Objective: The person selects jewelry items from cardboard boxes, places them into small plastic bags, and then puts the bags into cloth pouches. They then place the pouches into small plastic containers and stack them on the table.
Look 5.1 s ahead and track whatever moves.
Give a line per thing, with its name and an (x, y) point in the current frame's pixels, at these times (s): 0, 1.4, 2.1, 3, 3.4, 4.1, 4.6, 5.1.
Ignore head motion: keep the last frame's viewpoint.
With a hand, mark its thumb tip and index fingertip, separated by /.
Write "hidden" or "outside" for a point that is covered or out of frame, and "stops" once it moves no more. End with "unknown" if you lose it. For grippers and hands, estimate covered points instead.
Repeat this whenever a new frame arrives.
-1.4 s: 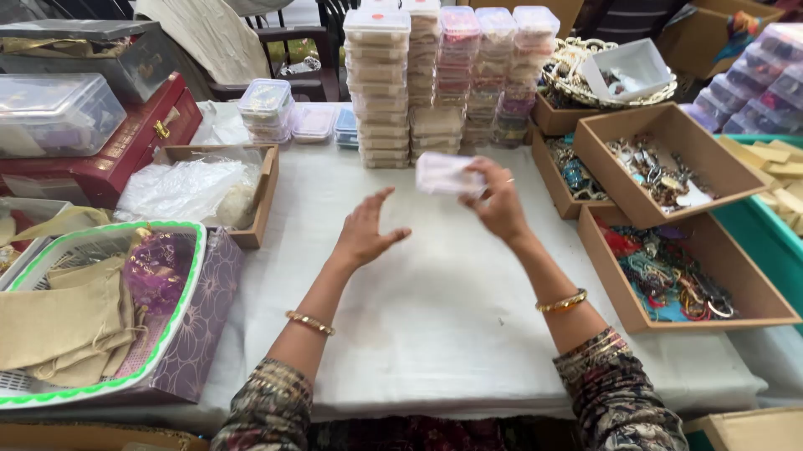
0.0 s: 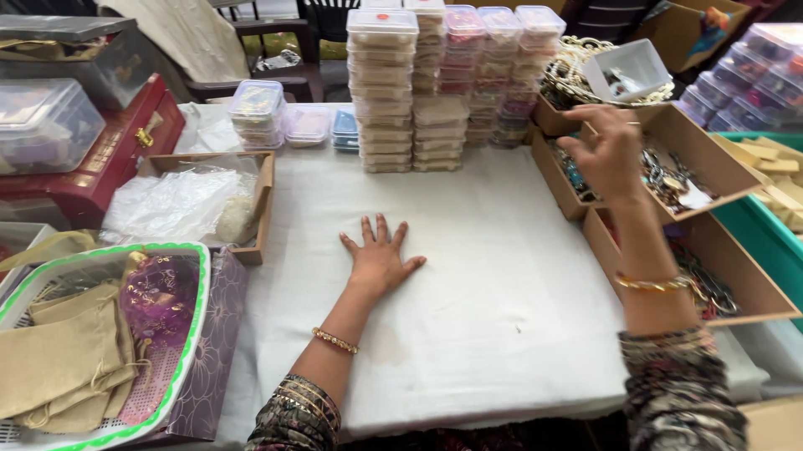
light blue bead necklace: hidden hidden hidden (736, 182) (524, 291) stops
red mesh pouch: (620, 234) (620, 234) (620, 234) (620, 234) (620, 234) (620, 234) (649, 247) (757, 245)
left hand: (424, 258)/(403, 221) (414, 256)/(401, 224) (415, 258)/(402, 227) (416, 257)/(402, 227) (416, 258)/(403, 227) (404, 261)/(394, 233) (395, 264)/(387, 234) (395, 265)/(385, 236)
right hand: (559, 140)/(566, 113) (693, 245)/(696, 242) (645, 255)/(648, 248) outside (686, 212)/(682, 202) (713, 271)/(697, 265) (640, 275)/(622, 244) (749, 276)/(726, 261)

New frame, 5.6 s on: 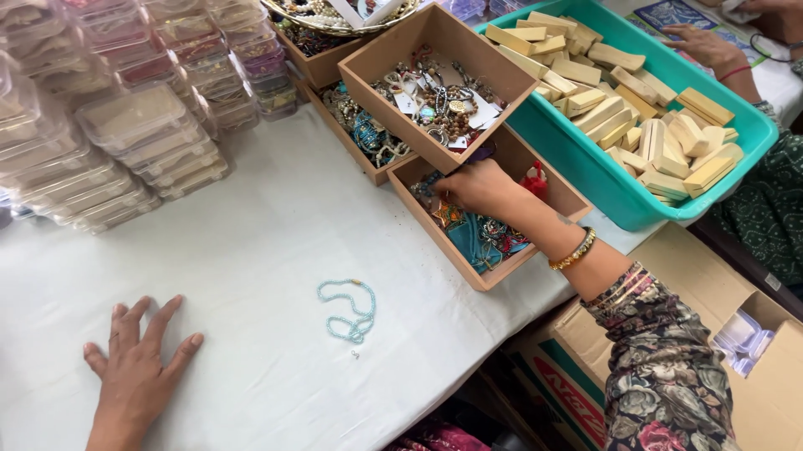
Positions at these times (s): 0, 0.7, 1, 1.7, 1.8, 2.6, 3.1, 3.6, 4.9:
red and black bead necklace: hidden (512, 194) (522, 175) (476, 291) (430, 310) (403, 307) stops
cream bead necklace: hidden hidden hidden hidden hidden (477, 186) (506, 162) (459, 241) (492, 221)
left hand: (200, 337)/(178, 304) (198, 339)/(177, 303) (200, 337)/(180, 302) (383, 259)/(415, 255) (385, 254)/(422, 251) (400, 266)/(421, 281) (405, 266)/(424, 280) (408, 265)/(427, 281) (415, 266)/(434, 282)
right hand: (449, 196)/(435, 186) (510, 146)/(511, 148) (582, 84)/(581, 86) (514, 139)/(506, 141) (443, 209)/(438, 203) (486, 169)/(487, 164) (549, 65)/(551, 68) (449, 205)/(450, 199) (495, 204)/(487, 201)

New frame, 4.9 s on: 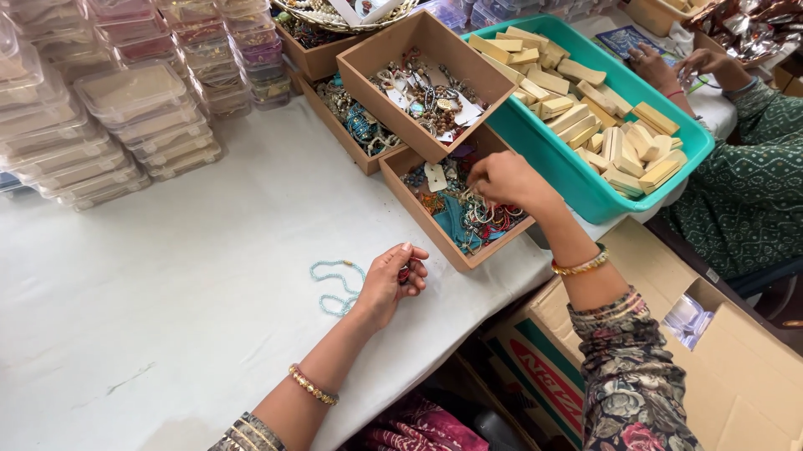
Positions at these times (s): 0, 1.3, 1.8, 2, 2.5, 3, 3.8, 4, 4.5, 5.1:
red and black bead necklace: (405, 272) (419, 289) (403, 284) stops
cream bead necklace: (477, 204) (503, 128) (364, 271) (319, 276) (279, 291) (288, 290) (225, 283) (222, 284) (246, 269) (254, 268)
red mesh pouch: (518, 191) (518, 191) (518, 191) (418, 266) (416, 246) (507, 158) (494, 185) stops
left hand: (406, 244)/(423, 259) (421, 269)/(418, 256) (335, 229)/(377, 217) (304, 241)/(325, 249) (265, 254)/(287, 261) (278, 254)/(297, 263) (184, 250)/(218, 266) (174, 248)/(200, 248) (193, 253)/(219, 236) (221, 256)/(248, 243)
right hand: (480, 188)/(471, 186) (509, 106)/(512, 102) (374, 252)/(362, 236) (416, 249)/(402, 242) (429, 243)/(413, 230) (503, 159)/(511, 137) (289, 278)/(265, 247) (232, 297)/(204, 276) (245, 247)/(222, 248) (260, 236)/(243, 228)

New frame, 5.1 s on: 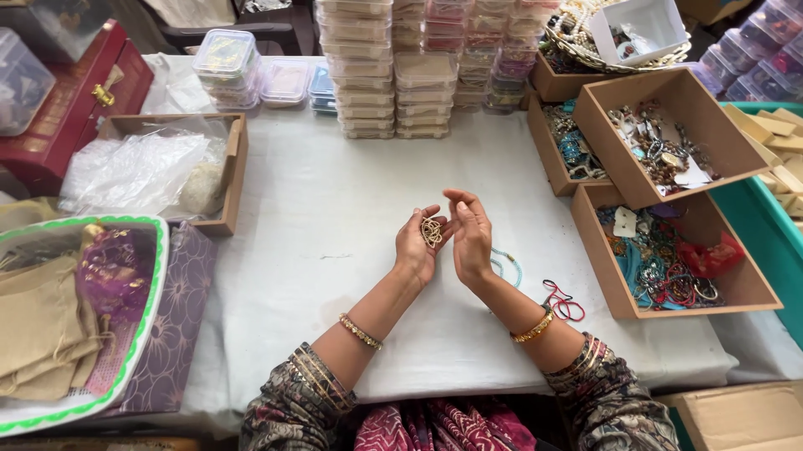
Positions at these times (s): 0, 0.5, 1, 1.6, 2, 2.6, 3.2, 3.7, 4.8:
small clear zip bag: hidden hidden hidden hidden hidden hidden hidden (398, 191) (412, 215)
left hand: (414, 209)/(436, 209) (449, 205)/(447, 189) (275, 107)/(267, 86) (131, 181)/(122, 176) (158, 185)/(131, 172) (119, 166)/(83, 133) (209, 134)/(202, 121) (382, 173)/(381, 161) (422, 225)/(419, 226)
right hand: (460, 205)/(449, 194) (449, 208)/(421, 204) (436, 217)/(423, 215) (432, 219)/(419, 213) (434, 218)/(421, 211) (435, 218)/(420, 212) (432, 216)/(420, 210) (433, 206)/(421, 208) (424, 226)/(427, 232)

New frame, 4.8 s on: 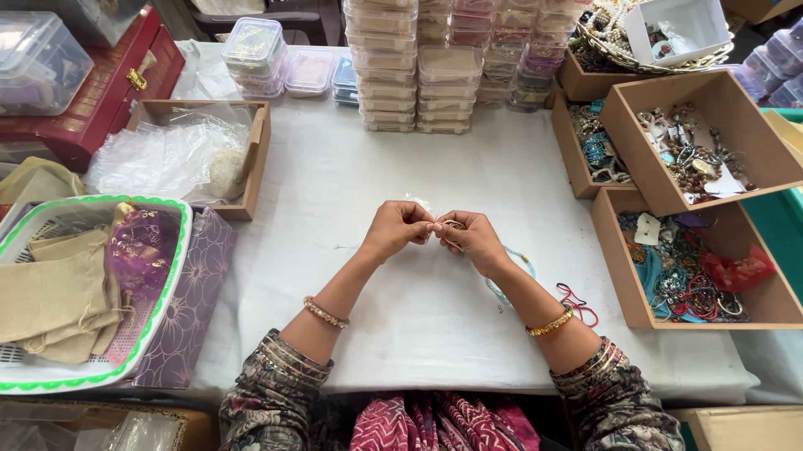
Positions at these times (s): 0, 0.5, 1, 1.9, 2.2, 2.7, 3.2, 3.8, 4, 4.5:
cream bead necklace: (452, 233) (456, 233) (462, 233) (463, 205) (452, 218) (442, 224) (439, 222) (443, 231) (434, 217) (431, 246)
small clear zip bag: (423, 213) (434, 219) (436, 225) (444, 233) (442, 231) (441, 227) (438, 224) (443, 231) (434, 217) (432, 232)
left hand: (433, 224)/(430, 225) (431, 217)/(430, 221) (420, 221)/(430, 218) (450, 246)/(446, 192) (453, 244)/(440, 184) (458, 238)/(438, 180) (454, 238)/(430, 169) (457, 241)/(440, 173) (443, 226)/(415, 156) (435, 229)/(428, 163)
right hand: (434, 225)/(438, 231) (444, 220)/(444, 225) (450, 219)/(451, 226) (468, 211)/(458, 189) (458, 228)/(451, 189) (457, 235)/(465, 194) (474, 231)/(462, 201) (466, 225)/(466, 196) (477, 221)/(483, 188) (445, 227)/(454, 221)

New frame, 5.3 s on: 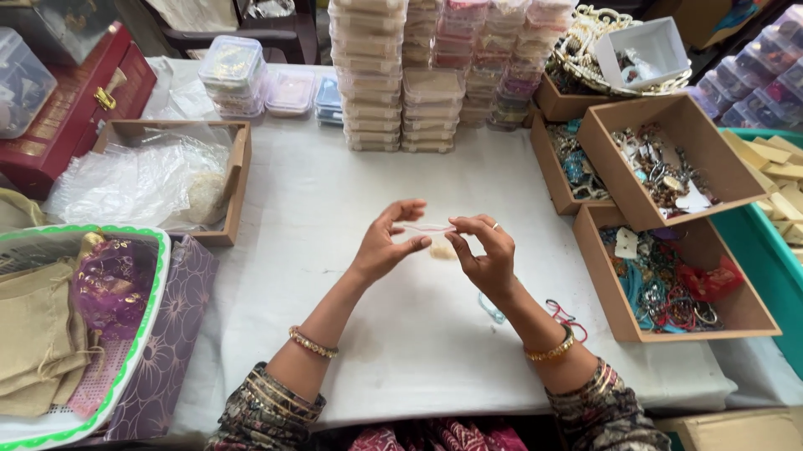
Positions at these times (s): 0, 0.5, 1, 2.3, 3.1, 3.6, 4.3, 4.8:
cream bead necklace: (442, 249) (431, 255) (430, 249) (425, 242) (426, 238) (422, 247) (427, 245) (424, 254)
left hand: (431, 239)/(422, 203) (425, 230)/(425, 225) (417, 219)/(408, 215) (405, 211)/(420, 213) (426, 247)/(433, 224) (425, 239)/(430, 227) (426, 240)/(424, 236) (287, 194)/(290, 179)
right hand: (446, 234)/(454, 221) (438, 240)/(444, 210) (442, 237)/(444, 232) (440, 240)/(441, 235) (441, 231)/(444, 226) (435, 236)/(437, 216) (439, 236)/(435, 231) (428, 245)/(426, 240)

